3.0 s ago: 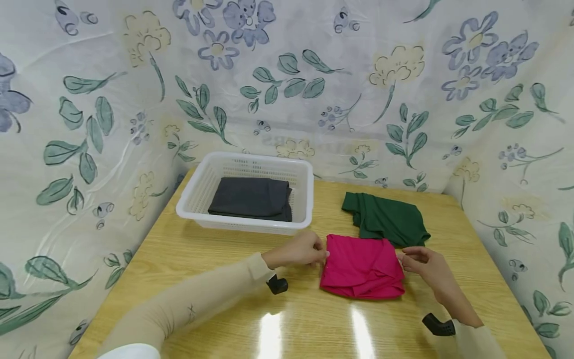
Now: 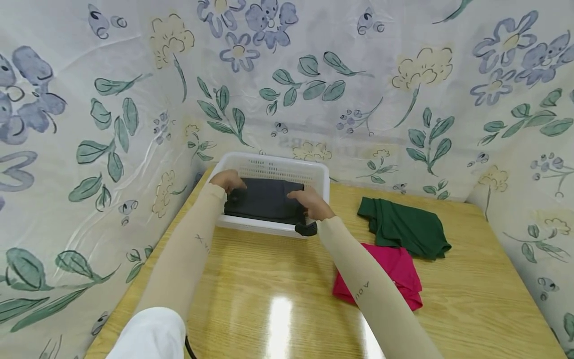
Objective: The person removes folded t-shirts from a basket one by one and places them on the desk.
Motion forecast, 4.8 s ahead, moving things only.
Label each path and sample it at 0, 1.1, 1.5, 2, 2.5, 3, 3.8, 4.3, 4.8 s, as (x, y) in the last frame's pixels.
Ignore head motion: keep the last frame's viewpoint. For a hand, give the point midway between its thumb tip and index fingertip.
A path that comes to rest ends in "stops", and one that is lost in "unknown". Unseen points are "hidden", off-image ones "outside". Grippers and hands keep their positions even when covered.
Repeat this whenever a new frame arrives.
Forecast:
dark gray folded t-shirt: (265, 199) (264, 200) (264, 196) (270, 188) (298, 179) (331, 182) (393, 198) (437, 223) (475, 258)
left hand: (229, 186) (228, 186) (228, 183) (231, 176) (256, 168) (286, 167) (343, 182) (385, 207) (419, 243)
right hand: (283, 191) (278, 195) (276, 189) (284, 176) (316, 167) (352, 171) (413, 190) (458, 218) unknown

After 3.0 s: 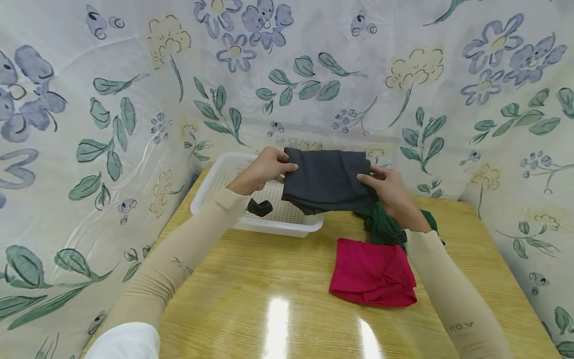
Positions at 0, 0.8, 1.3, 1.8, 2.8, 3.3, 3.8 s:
dark gray folded t-shirt: (327, 181) (388, 195) (430, 219) (467, 252) (463, 280) stops
left hand: (282, 166) (339, 181) (380, 204) (414, 239) (410, 265) (406, 267) unknown
right hand: (347, 170) (407, 188) (451, 215) unknown

